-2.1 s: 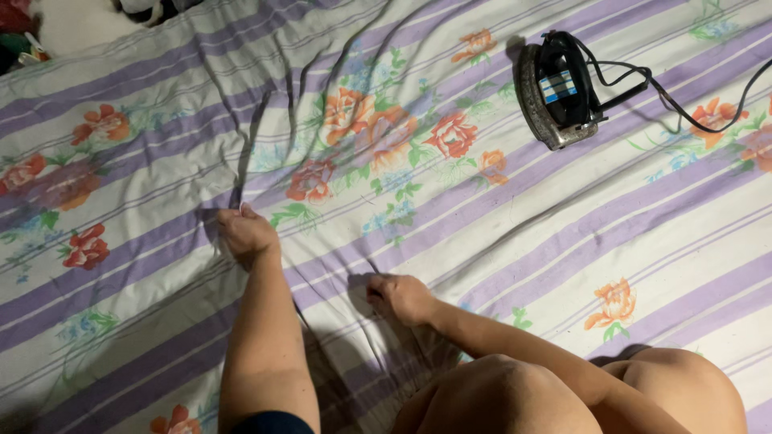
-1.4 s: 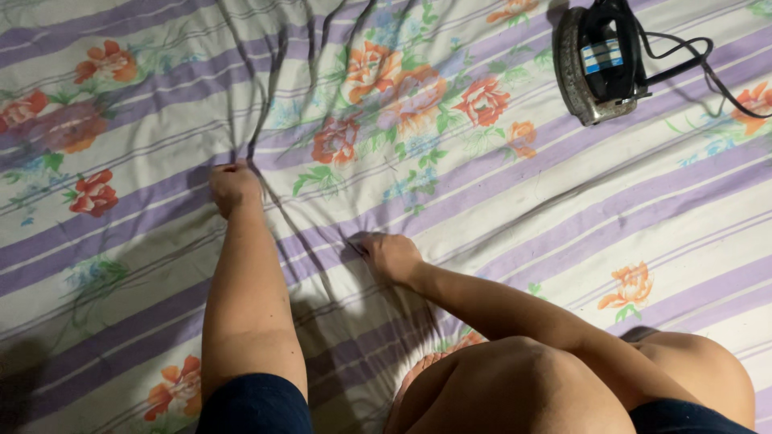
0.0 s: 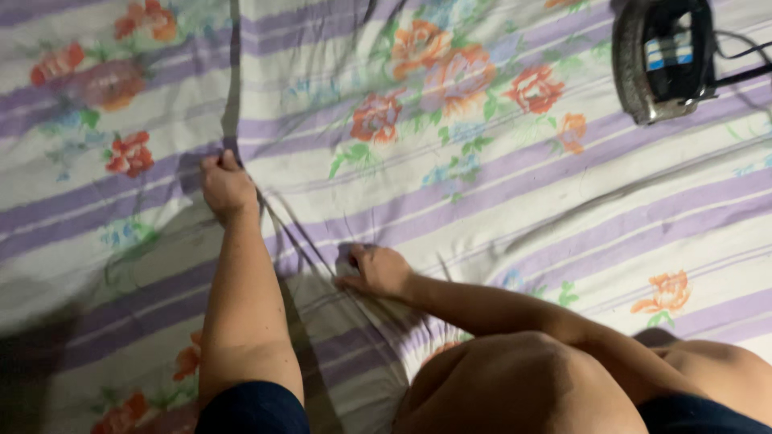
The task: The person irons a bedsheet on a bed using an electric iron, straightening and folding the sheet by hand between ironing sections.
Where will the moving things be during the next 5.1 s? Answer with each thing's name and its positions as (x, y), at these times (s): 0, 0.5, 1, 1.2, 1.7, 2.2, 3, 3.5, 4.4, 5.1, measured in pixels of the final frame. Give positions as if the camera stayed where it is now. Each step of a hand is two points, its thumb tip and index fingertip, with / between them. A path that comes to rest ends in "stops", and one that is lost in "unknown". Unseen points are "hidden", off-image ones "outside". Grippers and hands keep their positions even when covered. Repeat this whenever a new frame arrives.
black electric iron: (665, 55) (665, 55) (665, 55) (665, 55) (665, 55) (665, 55) (665, 55) (656, 77) (444, 131) (579, 107)
purple-striped floral bedsheet: (449, 176) (443, 178) (462, 173) (462, 172) (464, 169) (470, 168) (479, 143) stops
left hand: (232, 155)/(225, 165) (203, 175)/(192, 179) (221, 167)/(212, 175) (220, 168)/(211, 176) (210, 169)/(208, 174) (178, 193)/(160, 201) (372, 145)/(353, 120) (392, 153)/(365, 130) (313, 160)/(295, 144) (310, 161)/(289, 141)
right hand: (340, 281)/(358, 259) (333, 271)/(346, 253) (314, 283)/(322, 284) (308, 285)/(319, 288) (308, 306)/(321, 273) (295, 299)/(303, 293) (565, 116)/(575, 104) (640, 89)/(687, 60) (436, 145)/(443, 120) (567, 101)/(582, 91)

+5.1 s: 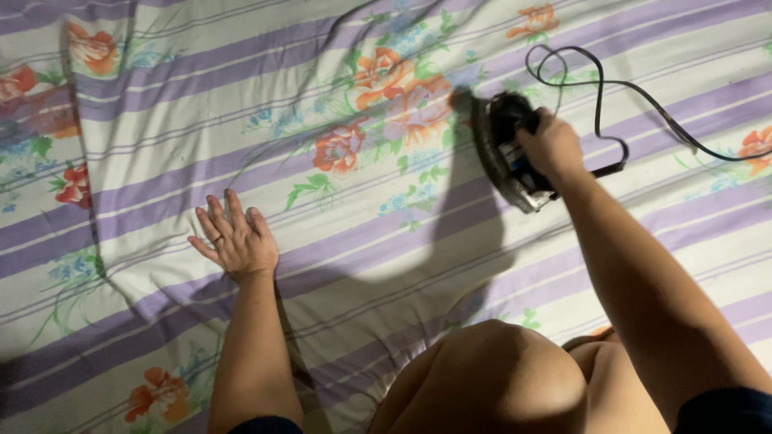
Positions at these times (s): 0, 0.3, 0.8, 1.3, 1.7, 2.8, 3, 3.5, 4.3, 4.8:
black electric iron: (516, 151) (440, 185) (473, 148) (462, 152) (451, 132) (504, 99) (590, 90) (389, 194) (508, 175) (494, 187)
right hand: (511, 134)/(526, 122) (436, 179)/(440, 159) (483, 137)/(489, 118) (465, 144)/(471, 126) (461, 122)/(463, 102) (518, 81)/(524, 63) (595, 59)/(614, 53) (394, 188)/(396, 166) (513, 166)/(518, 147) (501, 180)/(506, 156)

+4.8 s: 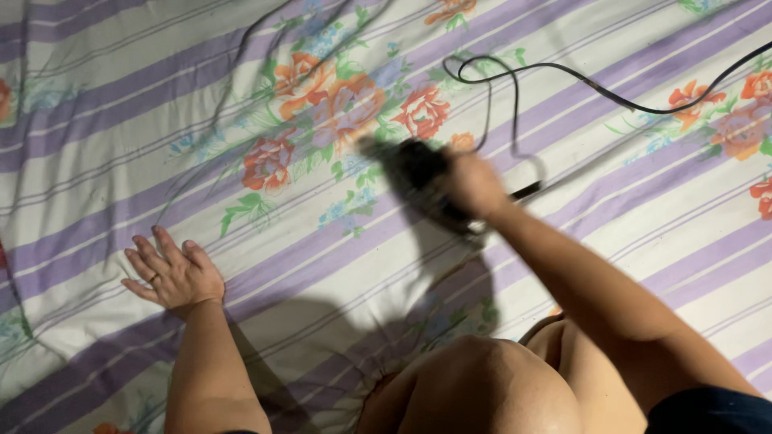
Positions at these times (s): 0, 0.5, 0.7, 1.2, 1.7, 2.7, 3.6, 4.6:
black electric iron: (439, 187) (521, 123) (522, 121) (522, 121) hidden hidden hidden hidden
purple-striped floral bedsheet: (343, 215) (343, 215) (343, 215) (289, 249) (276, 299) (155, 334) (105, 325) (45, 350)
left hand: (189, 244)/(158, 228) (185, 249)/(156, 238) (127, 305)/(101, 300) (27, 411)/(32, 416) outside (44, 411)/(74, 416) (5, 429)/outside outside
right hand: (441, 182)/(442, 157) (490, 126)/(523, 92) (352, 184)/(354, 146) (158, 320)/(150, 303) (16, 356)/(1, 348) outside outside outside

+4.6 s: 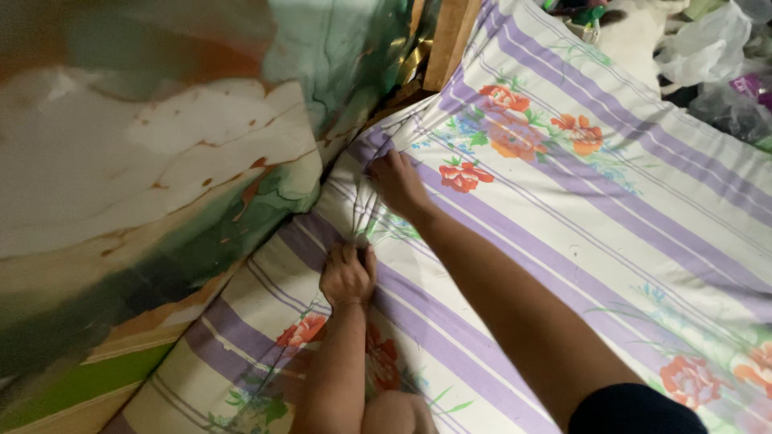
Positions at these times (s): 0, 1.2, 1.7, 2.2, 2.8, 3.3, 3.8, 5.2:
purple-striped floral bedsheet: (567, 283) (565, 292) (571, 298) (573, 293) (570, 288) (576, 291) (608, 309) outside
left hand: (370, 246)/(351, 243) (336, 226)/(332, 228) (339, 238)/(318, 225) (321, 224)/(311, 228) (345, 239)/(322, 222) (348, 243)/(312, 227) (370, 251)/(342, 248) (369, 257)/(362, 244)
right hand: (372, 173)/(371, 166) (389, 187)/(394, 176) (374, 174)/(376, 170) (361, 183)/(358, 175) (354, 210)/(344, 192) (360, 221)/(360, 210) (368, 214)/(371, 201) (408, 284)/(402, 277)

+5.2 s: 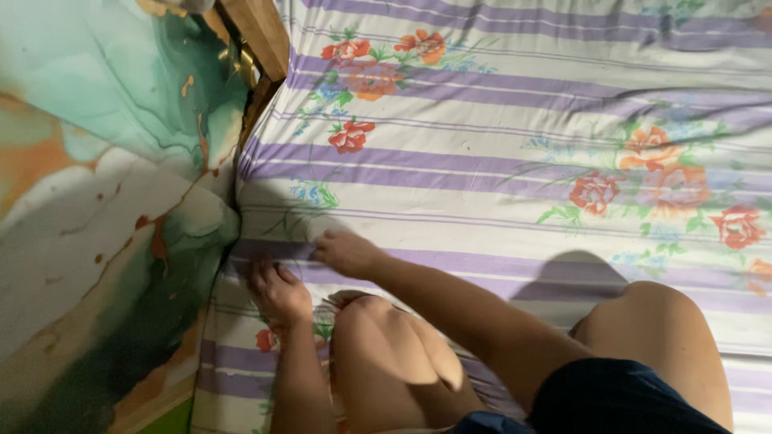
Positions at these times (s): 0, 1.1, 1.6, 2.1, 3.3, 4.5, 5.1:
purple-striped floral bedsheet: (603, 241) (573, 169) (532, 118) (532, 118) (615, 290) (664, 339) (623, 323)
left hand: (279, 266)/(267, 259) (474, 88)/(449, 67) (471, 93)/(449, 70) (475, 89)/(450, 67) (548, 285)/(539, 261) outside outside
right hand: (325, 264)/(318, 261) (514, 100)/(512, 101) outside (582, 168)/(604, 148) (735, 426)/(743, 403) outside outside

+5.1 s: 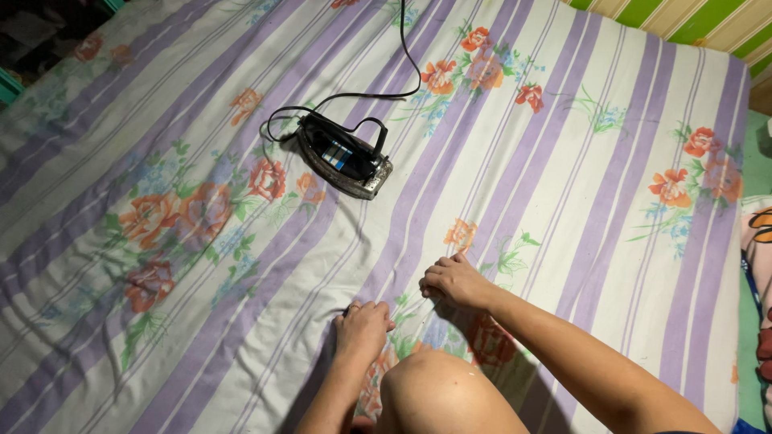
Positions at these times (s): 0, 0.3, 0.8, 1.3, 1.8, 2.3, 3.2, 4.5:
black electric iron: (341, 157) (341, 157) (340, 156) (295, 239) (322, 167) (241, 297) (291, 288) (340, 222)
purple-striped floral bedsheet: (302, 265) (235, 281) stops
left hand: (395, 322)/(384, 317) (359, 283)/(338, 277) (237, 289)/(190, 289) (192, 307)/(159, 305) (150, 343)/(115, 342) (143, 342)/(112, 338) (135, 347)/(104, 341) (137, 345)/(105, 340)
right hand: (429, 295)/(428, 290) (378, 221)/(380, 211) (326, 134)/(333, 121) (268, 234)/(269, 217) (302, 151)/(303, 139) (220, 293)/(207, 273) (265, 290)/(264, 268) (333, 212)/(328, 199)

